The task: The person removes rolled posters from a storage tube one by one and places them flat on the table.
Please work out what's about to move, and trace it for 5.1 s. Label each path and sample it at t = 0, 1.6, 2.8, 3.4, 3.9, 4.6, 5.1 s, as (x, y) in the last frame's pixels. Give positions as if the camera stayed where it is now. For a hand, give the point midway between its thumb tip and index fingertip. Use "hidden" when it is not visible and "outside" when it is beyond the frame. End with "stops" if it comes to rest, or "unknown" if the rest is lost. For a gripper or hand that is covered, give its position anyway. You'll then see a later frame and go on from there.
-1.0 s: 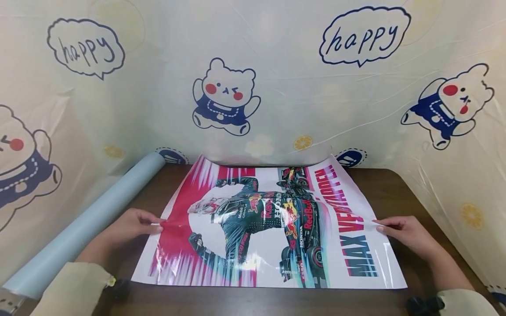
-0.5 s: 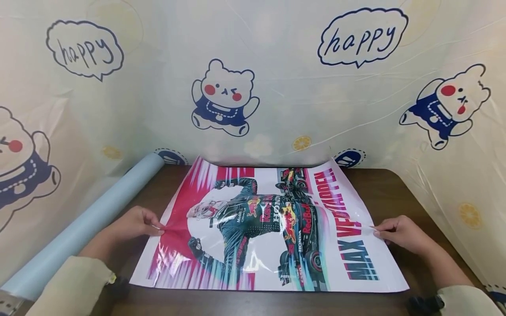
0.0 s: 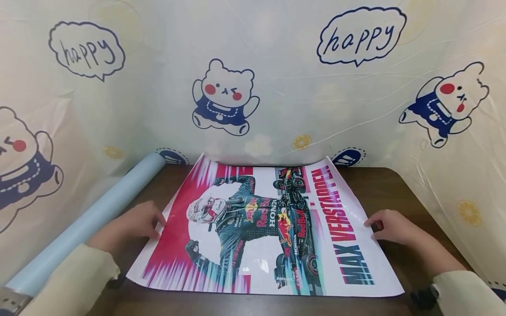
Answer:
right hand: (359, 233) (341, 198) (353, 196) (360, 195) (358, 198) (359, 201) (360, 203)

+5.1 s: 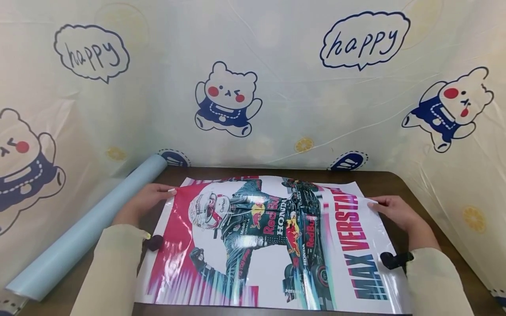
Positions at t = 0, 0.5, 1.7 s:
right hand: (359, 204) (357, 204) (343, 206)

